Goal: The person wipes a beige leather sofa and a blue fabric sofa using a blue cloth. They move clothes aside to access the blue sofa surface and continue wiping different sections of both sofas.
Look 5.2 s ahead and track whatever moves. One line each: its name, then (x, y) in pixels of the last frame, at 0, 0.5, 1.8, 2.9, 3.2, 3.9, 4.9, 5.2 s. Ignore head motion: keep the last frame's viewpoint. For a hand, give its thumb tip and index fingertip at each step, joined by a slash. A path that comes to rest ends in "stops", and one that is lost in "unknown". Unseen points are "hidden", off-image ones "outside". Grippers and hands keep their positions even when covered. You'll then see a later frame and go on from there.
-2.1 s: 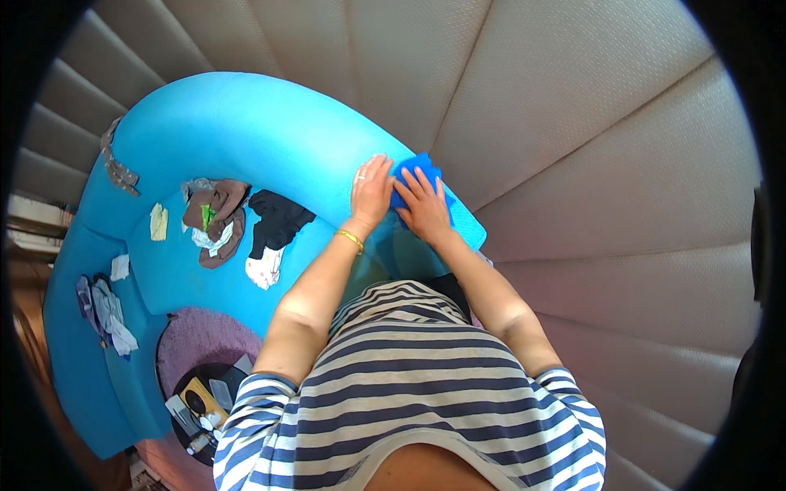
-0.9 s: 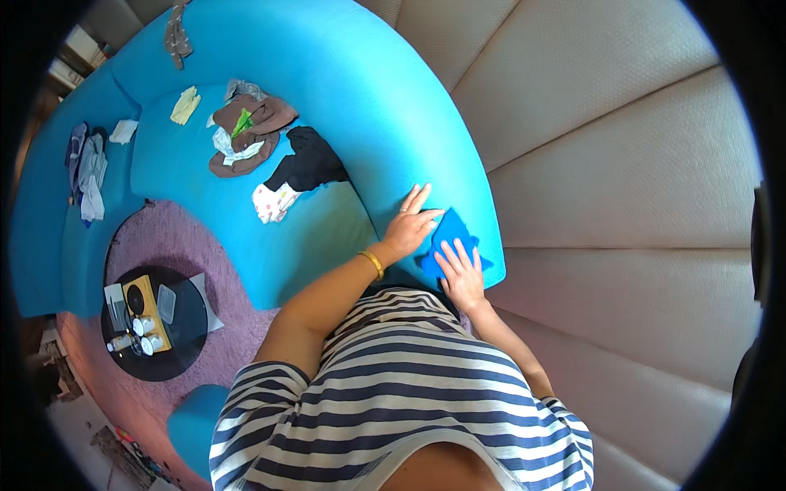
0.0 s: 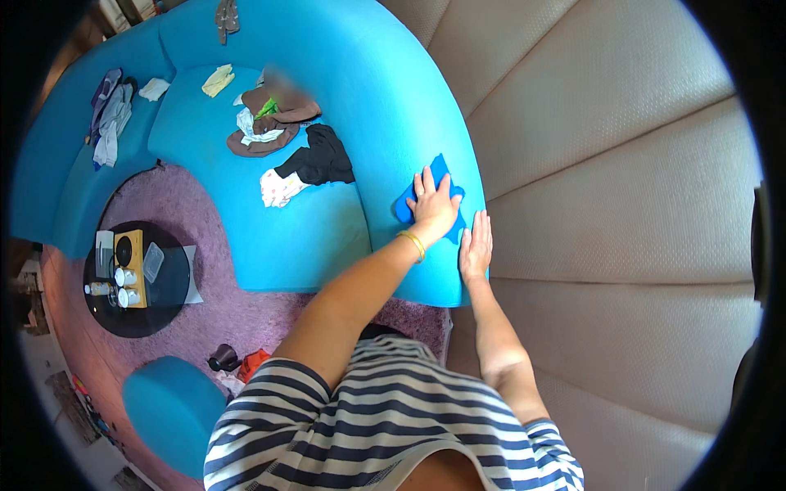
blue cleaning cloth: (430, 200) (422, 264) (407, 241) (400, 285) (403, 257) (383, 256) (382, 243) (378, 235)
left hand: (455, 199)/(443, 174) (444, 272)/(436, 248) (410, 250)/(405, 241) (407, 281)/(401, 276) (422, 256)/(412, 245) (390, 253)/(383, 251) (392, 236)/(389, 233) (390, 241)/(383, 233)
right hand: (466, 228)/(479, 211) (467, 228)/(481, 211) (469, 222)/(484, 206) (420, 217)/(415, 209) (422, 219)/(416, 213) (429, 216)/(420, 214) (383, 223)/(377, 218) (369, 227)/(361, 218)

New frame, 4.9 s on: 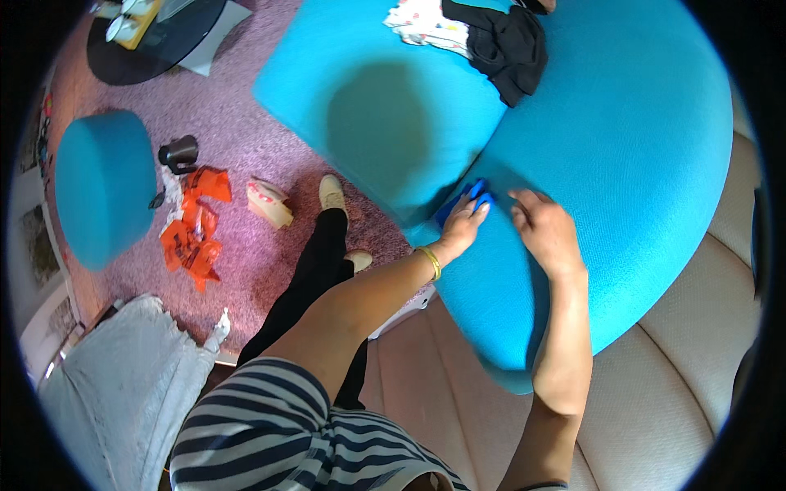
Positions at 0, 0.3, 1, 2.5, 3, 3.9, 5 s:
blue cleaning cloth: (468, 200) (474, 189) (421, 148) (379, 93) (399, 161) (377, 153) (314, 137)
left hand: (488, 208)/(483, 196) (479, 210)/(479, 191) (439, 185)/(440, 167) (393, 125)/(401, 110) (385, 183)/(391, 177) (394, 166)/(394, 147) (314, 136)/(301, 137)
right hand: (523, 209)/(521, 194) (504, 194)/(504, 170) (477, 203)/(476, 182) (453, 218)/(454, 194) (456, 222)/(454, 196) (435, 248)/(427, 228) (308, 68)/(295, 61)

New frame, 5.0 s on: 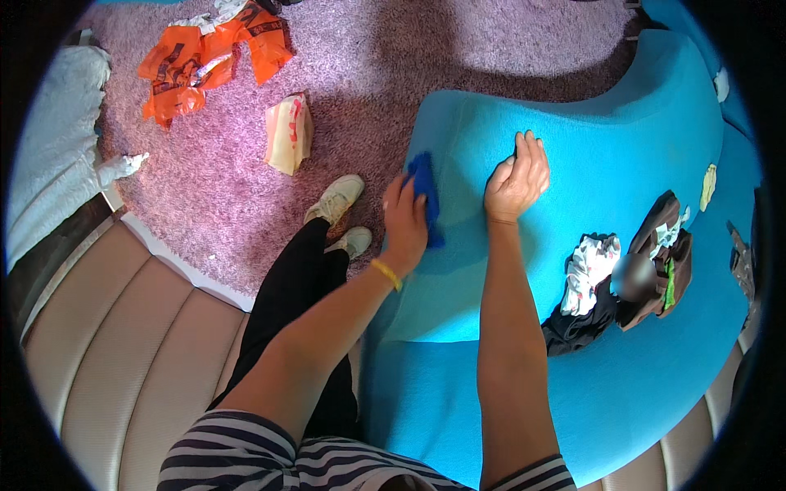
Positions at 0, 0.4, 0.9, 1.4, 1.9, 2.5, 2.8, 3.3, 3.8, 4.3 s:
blue cleaning cloth: (424, 196) (452, 131) (404, 232) (448, 129) (422, 148) (393, 240) (398, 256) (388, 267) (410, 248) (539, 200)
left hand: (424, 196)/(414, 175) (443, 143)/(435, 125) (400, 230)/(399, 222) (442, 138)/(438, 127) (419, 160)/(420, 158) (392, 248)/(393, 239) (390, 244)/(392, 245) (383, 268)/(387, 255) (404, 246)/(403, 231) (476, 194)/(470, 160)
right hand: (514, 156)/(519, 134) (512, 156)/(519, 134) (518, 158)/(526, 136) (500, 154)/(525, 131) (424, 175)/(429, 165) (427, 174)/(429, 165) (425, 174)/(428, 168) (426, 171)/(428, 167) (423, 174)/(427, 172) (534, 211)/(552, 191)

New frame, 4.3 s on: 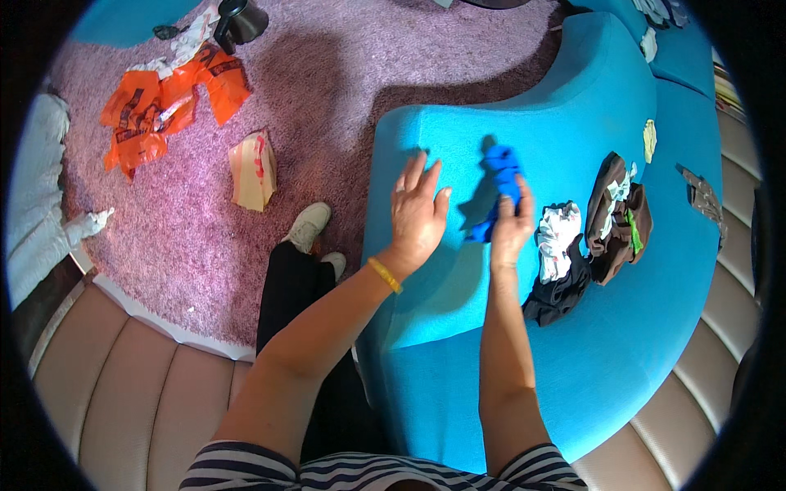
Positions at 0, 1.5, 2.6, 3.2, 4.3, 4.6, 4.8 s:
blue cleaning cloth: (500, 187) (557, 129) (480, 257) (462, 286) (491, 272) (504, 315) (479, 328)
left hand: (446, 191)/(436, 163) (427, 176)/(421, 151) (457, 224)/(470, 200) (453, 243)/(469, 228) stops
right hand: (498, 197)/(510, 176) (539, 143)/(543, 132) (473, 275)/(487, 257) (463, 299)/(475, 286) (472, 284)/(489, 268) (497, 322)/(500, 318) (457, 341)/(465, 336)

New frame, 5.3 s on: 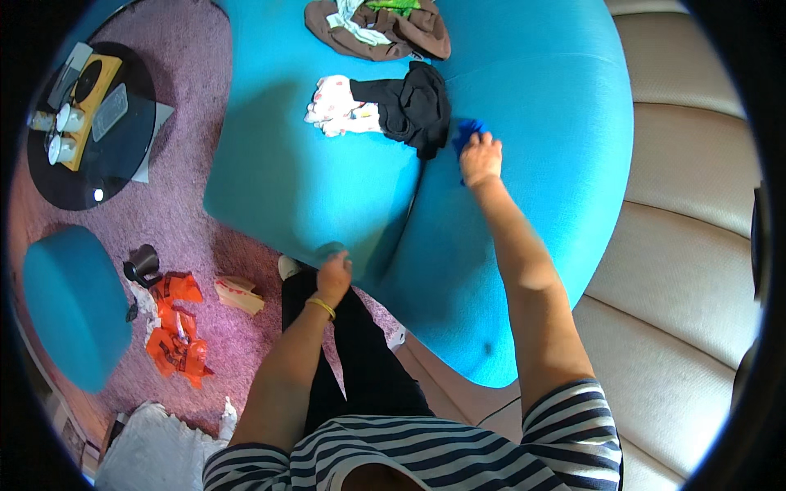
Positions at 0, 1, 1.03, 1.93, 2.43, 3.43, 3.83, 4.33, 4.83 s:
blue cleaning cloth: (470, 137) (501, 181) (506, 184) (568, 189) (593, 149) (582, 214) (587, 99) (517, 144) (511, 60)
left hand: (349, 261)/(345, 253) (516, 199)/(501, 172) (515, 205)/(501, 180) (562, 225)/(574, 199) (588, 187)/(596, 163) (569, 244)/(585, 229) (584, 128)/(592, 106) (528, 167)/(523, 139) (525, 84)/(517, 61)
right hand: (464, 164)/(468, 158) (527, 199)/(525, 174) (530, 206)/(528, 179) (601, 186)/(605, 173) (603, 185)/(610, 178) (600, 213)/(600, 201) (598, 143)/(609, 132) (572, 123)/(581, 110) (537, 72)/(537, 70)

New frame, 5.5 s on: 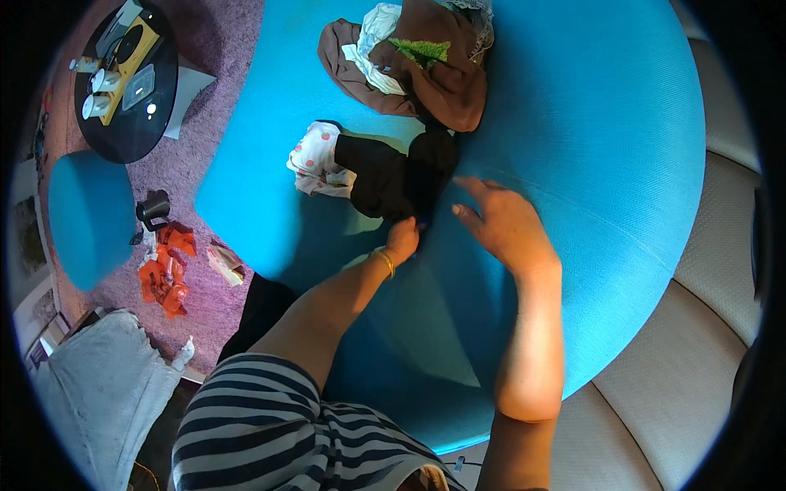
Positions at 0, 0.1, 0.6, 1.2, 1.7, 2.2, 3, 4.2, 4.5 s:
blue cleaning cloth: (420, 228) (427, 222) (474, 179) (444, 172) (427, 190) (463, 195) (372, 215) (385, 190) (412, 188)
black garment: (398, 176) (390, 167) (390, 132) stops
white garment with pink dots: (319, 161) (319, 161) (319, 161) (319, 161) (319, 161) (319, 161) (327, 163) (333, 99) (333, 99)
left hand: (420, 225)/(416, 225) (411, 204)/(408, 205) (489, 202)/(487, 180) (458, 183)/(458, 173) (431, 212)/(431, 197) (469, 225)/(470, 217) (333, 202)/(329, 176) (325, 195)/(334, 179) (326, 197)/(336, 180)
right hand: (462, 209)/(464, 182) (458, 208)/(459, 180) (447, 230)/(450, 205) (445, 229)/(446, 202) (441, 219)/(443, 193) (458, 205)/(461, 182) (370, 208)/(397, 198) (371, 197)/(387, 188) (400, 201)/(415, 182)

